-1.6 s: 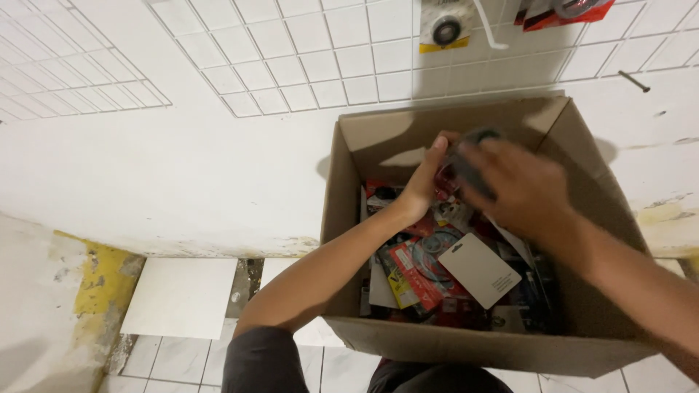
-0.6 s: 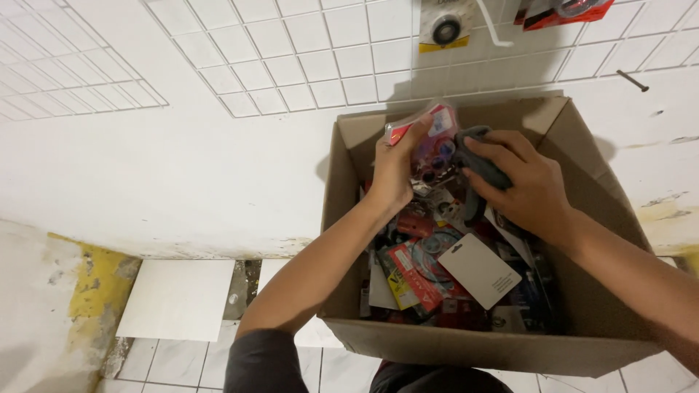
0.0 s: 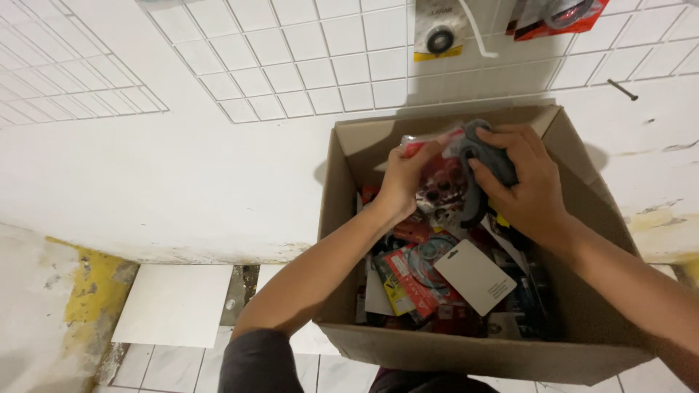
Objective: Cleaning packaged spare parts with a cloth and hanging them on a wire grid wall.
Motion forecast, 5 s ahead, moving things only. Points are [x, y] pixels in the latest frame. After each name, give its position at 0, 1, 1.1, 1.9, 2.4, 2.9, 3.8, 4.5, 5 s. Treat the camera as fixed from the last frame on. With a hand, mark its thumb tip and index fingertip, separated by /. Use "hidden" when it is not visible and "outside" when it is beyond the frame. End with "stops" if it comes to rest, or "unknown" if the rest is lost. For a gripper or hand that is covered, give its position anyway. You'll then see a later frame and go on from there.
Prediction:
red blister pack of roller weights: [439, 175] [421, 165] [425, 162] [425, 157] [431, 163] [424, 160] [421, 161] [425, 167] [431, 177]
gray and yellow cloth: [484, 166] [511, 147] [500, 152] [477, 167] [476, 162] [466, 170] [440, 201] [470, 178] [456, 159]
left hand: [452, 140]/[442, 156] [412, 136]/[424, 131] [418, 135]/[430, 131] [417, 111]/[418, 137] [414, 131]/[439, 133] [406, 130]/[431, 138] [379, 130]/[441, 123] [392, 137]/[455, 136] [410, 137]/[445, 143]
right hand: [477, 157]/[482, 128] [522, 129]/[532, 112] [512, 139]/[519, 116] [471, 149]/[472, 129] [468, 166]/[467, 145] [457, 184]/[459, 165] [433, 225]/[433, 205] [461, 194]/[463, 166] [453, 177]/[451, 146]

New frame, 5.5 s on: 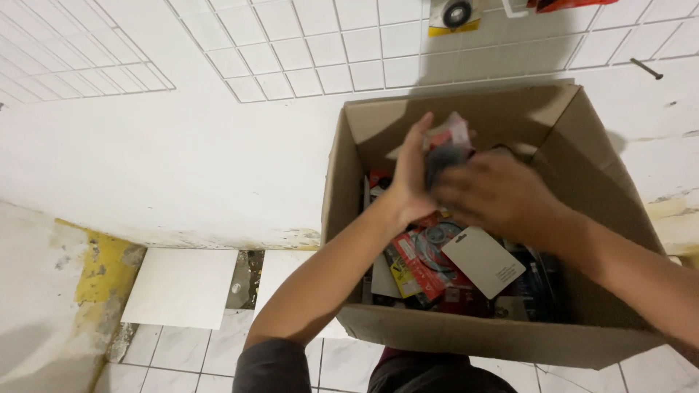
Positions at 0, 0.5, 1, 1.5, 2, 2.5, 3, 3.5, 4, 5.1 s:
red blister pack of roller weights: [449, 144] [449, 147] [449, 158] [455, 165] [449, 156] [444, 147] [445, 144] [450, 149] [456, 153] hidden
gray and yellow cloth: [446, 166] [449, 175] [475, 167] [490, 156] [468, 158] [468, 180] [464, 183] [463, 193] [447, 190] [461, 155]
left hand: [429, 111]/[465, 124] [434, 115]/[468, 132] [439, 125]/[474, 139] [438, 128]/[461, 145] [433, 124]/[479, 134] [403, 115]/[459, 101] [405, 112]/[463, 102] [412, 120]/[464, 111] [429, 115]/[474, 128] [441, 116]/[478, 139]
right hand: [449, 201]/[442, 184] [450, 205]/[448, 191] [472, 181]/[466, 157] [480, 168]/[479, 149] [469, 195]/[463, 177] [467, 209]/[466, 193] [462, 209]/[464, 189] [461, 222]/[461, 210] [453, 210]/[444, 194] [468, 174]/[451, 170]

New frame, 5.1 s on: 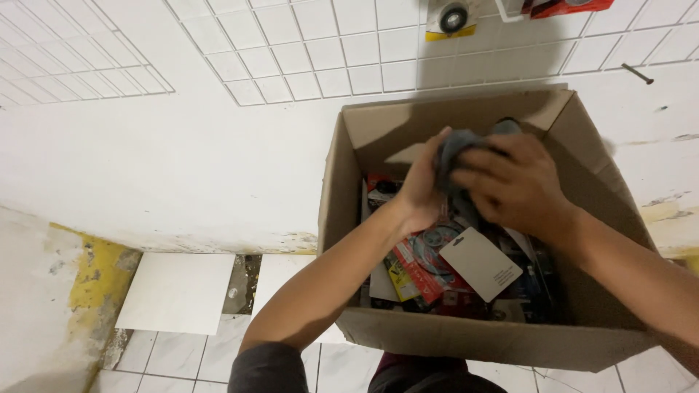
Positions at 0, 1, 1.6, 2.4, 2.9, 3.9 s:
red blister pack of roller weights: hidden [438, 172] [442, 175] [465, 165] [449, 159] [451, 151]
gray and yellow cloth: [461, 162] [469, 169] [474, 170] [492, 166] [466, 166] [459, 173]
left hand: [440, 123]/[478, 145] [419, 123]/[457, 143] [416, 127]/[439, 151] [455, 130]/[440, 122] [425, 114]/[478, 136] [420, 112]/[474, 137]
right hand: [468, 180]/[451, 176] [467, 192]/[453, 159] [471, 190]/[458, 150] [467, 183]/[484, 145] [482, 191]/[454, 171] [477, 192]/[453, 170]

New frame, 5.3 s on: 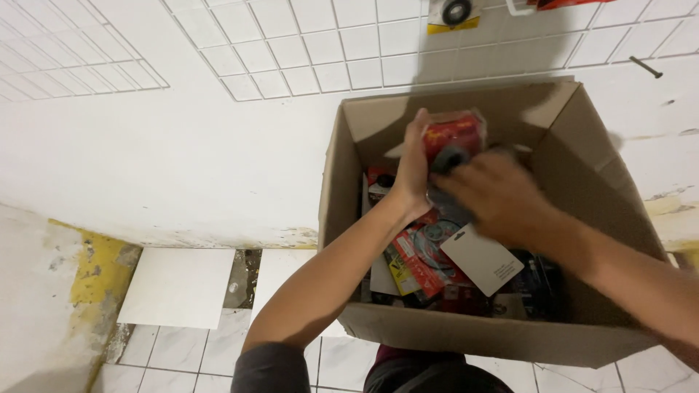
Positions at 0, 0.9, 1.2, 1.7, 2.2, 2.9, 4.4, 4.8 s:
red blister pack of roller weights: [453, 147] [461, 139] [472, 136] [453, 150] [451, 172] [453, 155] [437, 152] [437, 152]
gray and yellow cloth: [450, 178] [471, 164] [465, 180] [453, 188] [481, 143] [443, 193] [455, 183] [449, 188]
left hand: [420, 96]/[449, 111] [425, 119]/[469, 117] [427, 124]/[470, 124] [414, 110]/[439, 120] [433, 115]/[478, 141] [428, 113]/[474, 132] [416, 108]/[465, 132] [415, 108]/[468, 135]
right hand: [462, 196]/[442, 172] [476, 184]/[466, 139] [466, 199]/[458, 154] [459, 199]/[444, 180] [483, 169]/[462, 148] [467, 201]/[439, 200] [476, 197]/[451, 184] [472, 210]/[443, 186]

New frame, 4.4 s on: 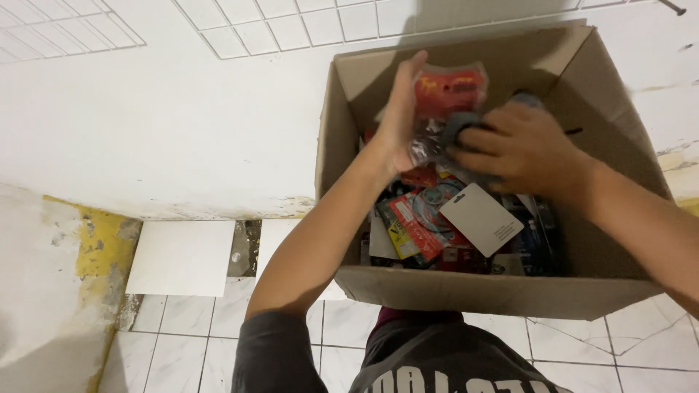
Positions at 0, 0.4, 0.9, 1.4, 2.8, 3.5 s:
red blister pack of roller weights: [446, 109] [445, 108] [457, 115] [452, 147] hidden hidden
gray and yellow cloth: [465, 142] [459, 148] [445, 151] [470, 107] [667, 225] [667, 225]
left hand: [423, 58]/[477, 85] [421, 57]/[479, 89] [437, 68]/[478, 99] [446, 70]/[482, 97] unknown
right hand: [485, 158]/[459, 145] [480, 174]/[450, 147] [468, 168]/[437, 157] [471, 130]/[461, 122] outside unknown

